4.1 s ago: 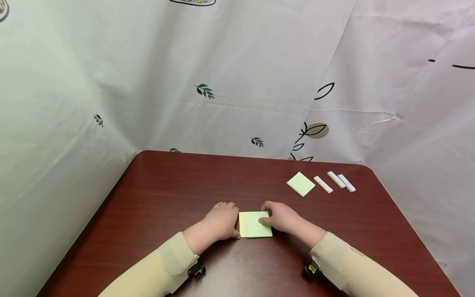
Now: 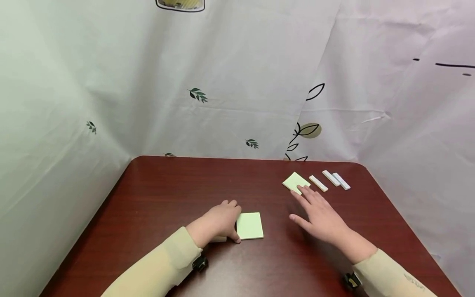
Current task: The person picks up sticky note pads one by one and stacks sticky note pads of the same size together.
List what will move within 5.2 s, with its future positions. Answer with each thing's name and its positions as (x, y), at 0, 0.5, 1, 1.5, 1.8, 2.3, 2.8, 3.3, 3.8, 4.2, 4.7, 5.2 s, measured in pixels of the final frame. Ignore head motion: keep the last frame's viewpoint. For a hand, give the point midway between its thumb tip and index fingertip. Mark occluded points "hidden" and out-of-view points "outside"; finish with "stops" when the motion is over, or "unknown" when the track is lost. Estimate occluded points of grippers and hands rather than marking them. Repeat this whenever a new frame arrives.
green square sticky note pad: (296, 183) (296, 183) (296, 183) (295, 184) (295, 183) (295, 183) (295, 185) (293, 192) (287, 207) (284, 218) (282, 224) (282, 225)
right hand: (290, 206) (287, 205) (291, 188) (293, 180) (292, 181) (289, 181) (288, 184) (284, 193) (277, 210) (273, 224) (272, 231) (272, 230)

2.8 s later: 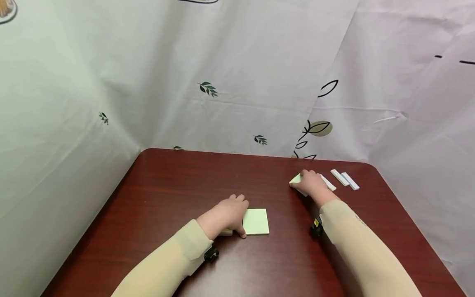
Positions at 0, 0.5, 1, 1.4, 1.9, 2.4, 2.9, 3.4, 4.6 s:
green square sticky note pad: (303, 183) (300, 190) (293, 204) (290, 216) (288, 221) stops
right hand: (295, 181) (291, 190) (284, 207) (279, 221) (278, 228) (278, 227) (277, 223) (282, 225) (285, 230)

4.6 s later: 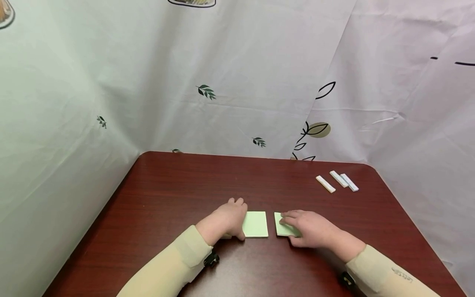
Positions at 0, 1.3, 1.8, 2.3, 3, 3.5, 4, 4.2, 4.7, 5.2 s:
green square sticky note pad: (288, 224) (291, 224) (289, 222) (289, 222) (289, 222) (290, 222) (290, 222) (288, 220) (276, 221) (268, 223)
right hand: (285, 232) (285, 214) (283, 219) (282, 219) (293, 220) (295, 221) (295, 215) (294, 213) (281, 214) (272, 216)

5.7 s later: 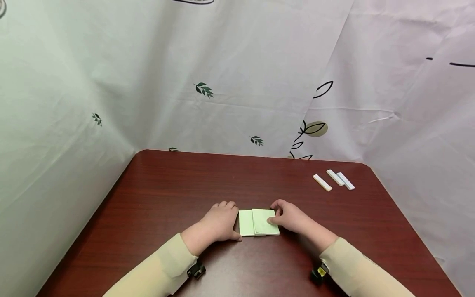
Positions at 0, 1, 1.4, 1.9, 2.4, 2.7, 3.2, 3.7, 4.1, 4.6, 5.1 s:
green square sticky note pad: (265, 222) (261, 222) (257, 220) (254, 221) stops
left hand: (235, 230) (237, 229) (237, 228) (237, 227) (236, 228) (236, 228) (236, 227) (237, 227) (237, 221) (224, 209) (211, 213)
right hand: (267, 217) (260, 218) (256, 217) (254, 218) (254, 218) (253, 218) (254, 219) (253, 220) (259, 212) (287, 211) (306, 216)

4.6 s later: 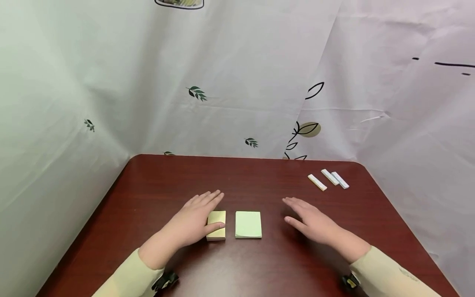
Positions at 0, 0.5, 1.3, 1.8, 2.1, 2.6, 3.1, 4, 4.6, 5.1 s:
narrow yellow sticky note pad with white backing: (317, 181) (317, 181) (317, 181) (317, 182) (317, 182) (316, 181) (314, 188) (294, 213) (287, 223) (286, 224)
left hand: (219, 212) (206, 216) unknown
right hand: (282, 211) (302, 216) (303, 195) (314, 180) (314, 181) (314, 181) (312, 187) (293, 211) (281, 220) (279, 220)

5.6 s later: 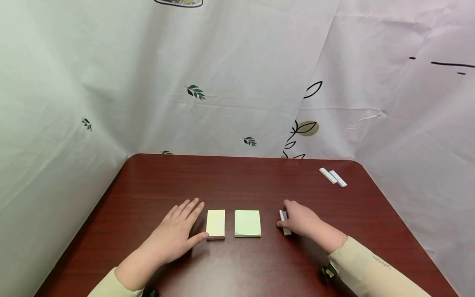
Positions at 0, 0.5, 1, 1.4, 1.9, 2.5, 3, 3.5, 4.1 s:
right hand: (279, 221) (279, 221) (281, 221) (283, 221) (288, 219) (285, 220) (278, 221) (277, 219) (275, 216)

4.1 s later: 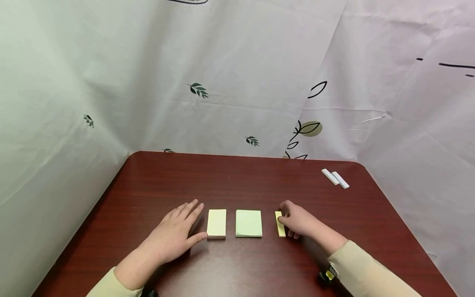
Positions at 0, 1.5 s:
right hand: (276, 217) (317, 212)

